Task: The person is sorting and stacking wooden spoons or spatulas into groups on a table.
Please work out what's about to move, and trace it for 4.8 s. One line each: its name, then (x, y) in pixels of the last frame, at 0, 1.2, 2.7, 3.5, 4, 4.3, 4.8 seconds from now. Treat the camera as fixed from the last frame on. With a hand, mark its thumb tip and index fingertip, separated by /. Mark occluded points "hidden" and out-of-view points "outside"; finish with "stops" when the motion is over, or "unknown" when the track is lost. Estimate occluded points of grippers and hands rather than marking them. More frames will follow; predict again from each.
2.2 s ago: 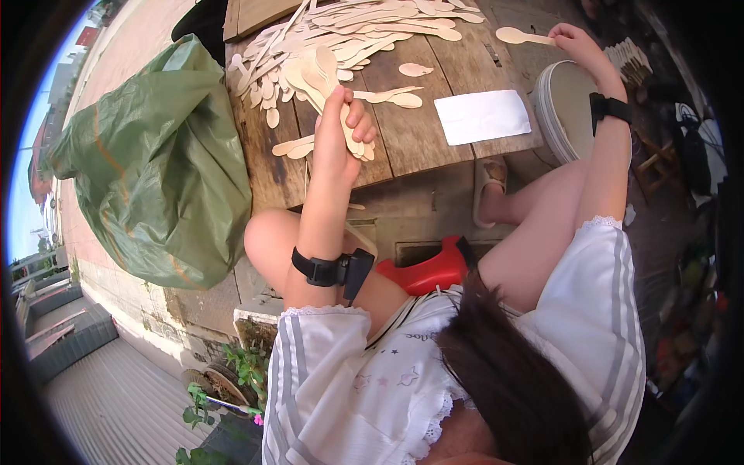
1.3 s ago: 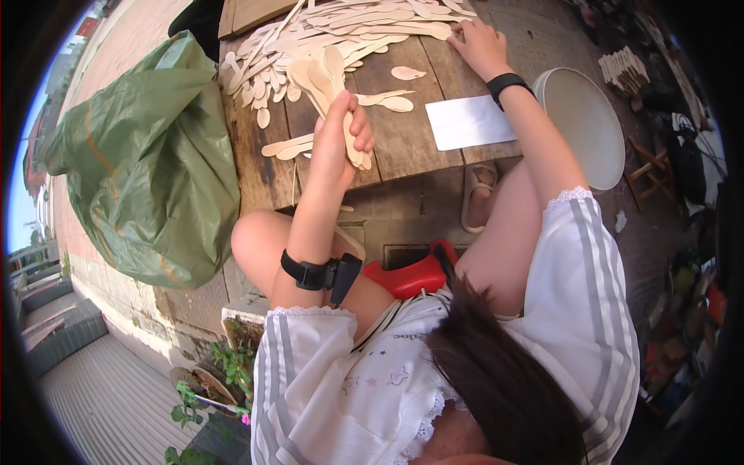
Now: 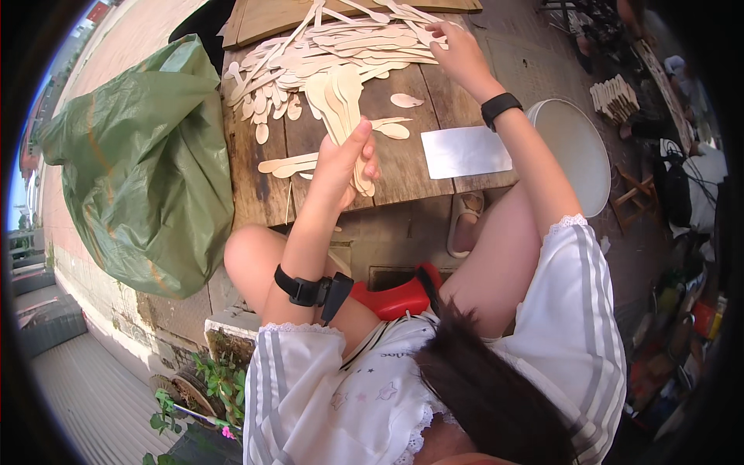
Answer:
bundle of wooden spoons: (345, 122) (325, 120) (301, 119) (307, 117) (313, 121) (309, 128) (363, 137)
wooden spoon: (416, 28) (380, 33) hidden hidden hidden hidden hidden
wooden spoon: hidden hidden hidden hidden (360, 87) (344, 81) (377, 145)
left hand: (364, 116)/(365, 133) (347, 111)/(351, 120) (315, 107)/(325, 113) (319, 109)/(333, 108) (324, 108)/(336, 109) (312, 115)/(326, 115) (381, 129)/(395, 141)
right hand: (427, 41)/(430, 33) (433, 42)/(427, 46) (412, 97)/(418, 96) (370, 105)/(382, 92) (389, 81)/(390, 76) (378, 75)/(379, 70) (397, 131)/(394, 109)

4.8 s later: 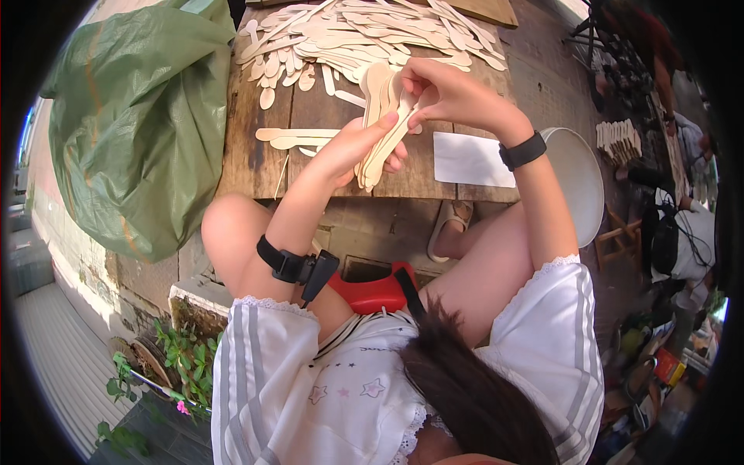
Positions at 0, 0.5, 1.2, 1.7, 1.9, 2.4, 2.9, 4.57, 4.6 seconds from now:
bundle of wooden spoons: (378, 122) (340, 98) (354, 110) (346, 103) (346, 102) (338, 102) (322, 97) (338, 94) (339, 95)
wooden spoon: hidden (392, 68) (368, 96) hidden hidden hidden hidden hidden hidden
wooden spoon: hidden hidden (420, 73) (420, 73) (416, 73) (360, 83) hidden hidden hidden
left hand: (400, 118)/(408, 134) (362, 88)/(363, 98) (362, 89)/(377, 104) (362, 94)/(368, 91) (366, 102)/(370, 93) (359, 90)/(368, 72) (341, 81)/(343, 78) (359, 82)/(359, 87) (364, 83)/(365, 87)
right hand: (415, 123)/(417, 101) (426, 74)/(422, 59) (385, 117)/(375, 112) (448, 63)/(450, 50) (443, 77)/(449, 69) (378, 95)/(377, 98) (424, 73)/(430, 61) (405, 66)/(419, 60) (406, 65)/(419, 62)

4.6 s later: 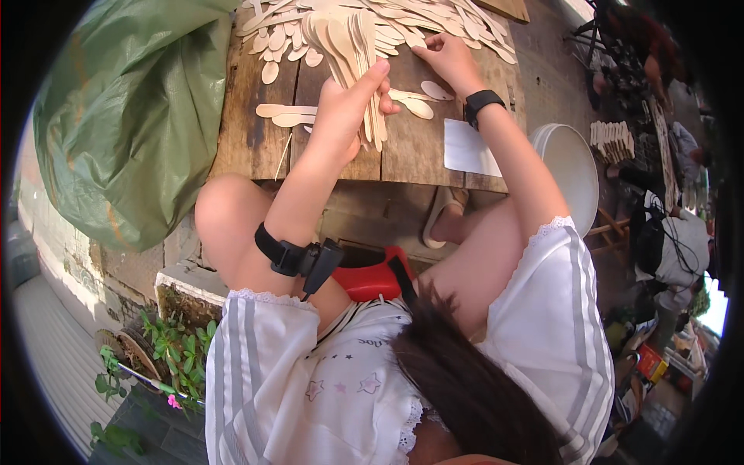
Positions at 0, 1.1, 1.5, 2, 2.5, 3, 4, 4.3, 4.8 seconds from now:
bundle of wooden spoons: (353, 73) (346, 73) (340, 84) (340, 85) (331, 70) (333, 68) (325, 67) stops
wooden spoon: (408, 34) (357, 61) hidden hidden hidden hidden hidden hidden hidden
wooden spoon: hidden hidden hidden (425, 37) (371, 62) (350, 65) hidden hidden hidden
wooden spoon: hidden hidden hidden (422, 17) (361, 40) (385, 29) (332, 46) hidden hidden
wooden spoon: hidden hidden hidden hidden hidden hidden (419, 32) (421, 34) (392, 7)
left hand: (383, 63)/(381, 67) (370, 58)/(373, 66) (361, 65)/(358, 75) (358, 62)/(354, 74) (346, 39)/(362, 48) (354, 50)/(366, 46) (346, 44)/(349, 51) (343, 43)/(341, 54) (339, 45)/(345, 49)
right hand: (416, 49)/(428, 47) outside (420, 33)/(419, 18) (416, 24)/(424, 26) (354, 26)/(358, 38) (373, 8)/(368, 20) (433, 39)/(443, 34) (439, 51)/(449, 49) outside

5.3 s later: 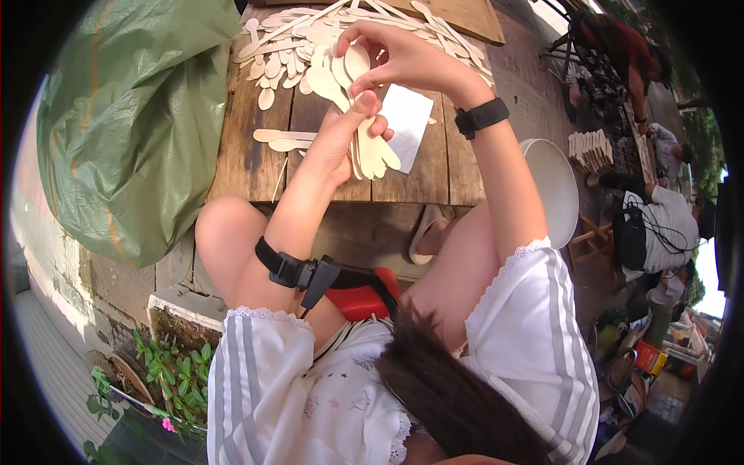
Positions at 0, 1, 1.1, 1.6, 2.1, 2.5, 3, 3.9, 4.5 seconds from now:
bundle of wooden spoons: (352, 114) (330, 107) (329, 108) (334, 101) (335, 100) (368, 111) (362, 109) (345, 102) (381, 123)
wooden spoon: hidden (427, 70) (427, 70) (414, 76) (420, 28) (403, 131) (383, 109) hidden hidden
wooden spoon: hidden hidden hidden hidden hidden hidden hidden (466, 76) (399, 135)
left hand: (366, 91)/(376, 88) (356, 94)/(341, 84) (352, 94)/(342, 90) (352, 85)/(351, 90) (350, 83)/(351, 91) (387, 103)/(395, 102) (385, 105)/(385, 96) (368, 89)/(364, 95) (401, 114)/(403, 119)
right hand: (354, 90)/(340, 58) (330, 67)/(337, 22) (348, 51)/(351, 20) (445, 83)/(454, 79) (467, 43)/(464, 34) (406, 86)/(392, 78) (381, 67)/(371, 56) (480, 86)/(483, 87) (416, 125)/(424, 98)

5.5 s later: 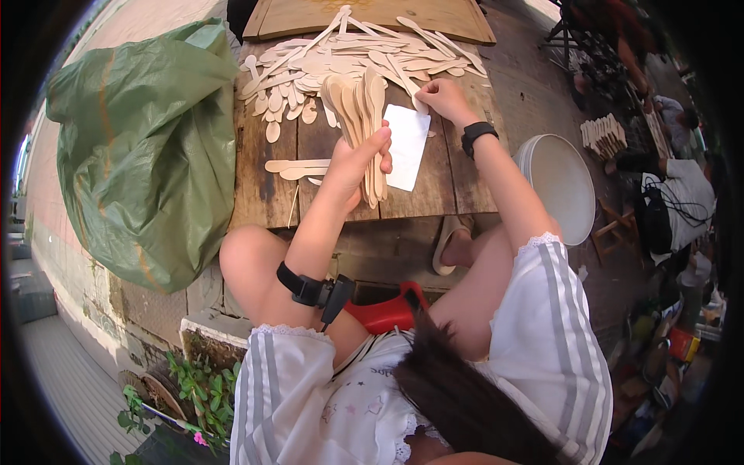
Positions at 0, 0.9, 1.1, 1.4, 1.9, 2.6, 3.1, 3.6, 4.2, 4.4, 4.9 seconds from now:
bundle of wooden spoons: (364, 134) (339, 130) (332, 123) (358, 135) (350, 129) (321, 128) (348, 137) (338, 133) (307, 129) (307, 131) (290, 128)
wooden spoon: (408, 84) (386, 106) (386, 106) (386, 106) (386, 106) (373, 84) (369, 147) hidden hidden hidden hidden
wooden spoon: hidden (397, 67) (382, 118) (388, 143) hidden hidden hidden hidden hidden hidden hidden
wooden spoon: hidden hidden hidden hidden hidden hidden hidden (399, 71) (326, 69) (303, 99) hidden
left hand: (384, 131)/(382, 129) (356, 116)/(359, 120) (337, 111)/(352, 112) (370, 129)/(383, 132) (369, 129)/(365, 123) (335, 116)/(331, 114) (366, 127)/(377, 131) (349, 121)/(349, 118) (312, 109)/(321, 103) (313, 108)/(324, 97) (286, 107)/(291, 100)
right hand: (412, 95)/(420, 93) (415, 74)/(409, 78) (423, 81)/(426, 77) (388, 90)/(389, 82) (374, 70)/(382, 69) (413, 87)/(426, 91) (380, 117)/(387, 102) (412, 79)/(421, 71) (357, 86)/(363, 97) (339, 122)/(351, 129) (367, 104)/(376, 94)

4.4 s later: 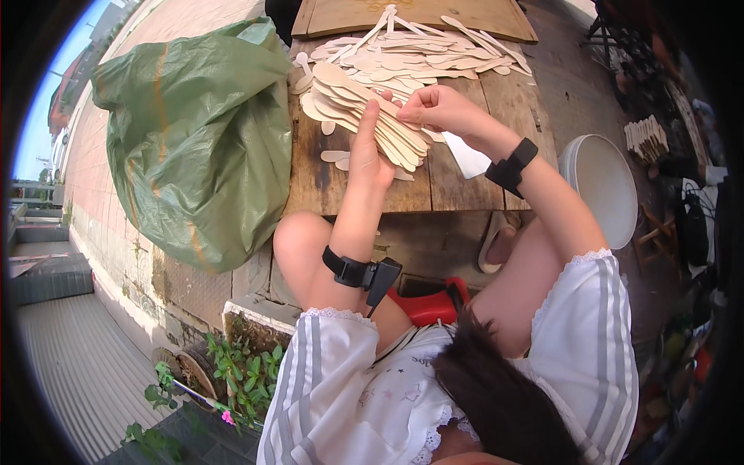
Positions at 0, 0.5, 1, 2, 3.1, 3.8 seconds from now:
bundle of wooden spoons: (366, 122) (350, 119) (353, 122) (340, 113) (355, 109) (357, 117)
wooden spoon: hidden (402, 93) (395, 73) hidden hidden hidden
left hand: (373, 101)/(382, 91) (347, 99)/(351, 93) (352, 100)/(356, 96) (360, 100)/(353, 89) (383, 105)/(371, 86) (382, 105)/(374, 92)
right hand: (398, 115)/(409, 122) (423, 99)/(431, 90) (427, 80)/(431, 83) (402, 126)/(405, 130) (403, 119)/(411, 119) (399, 132)/(409, 118)

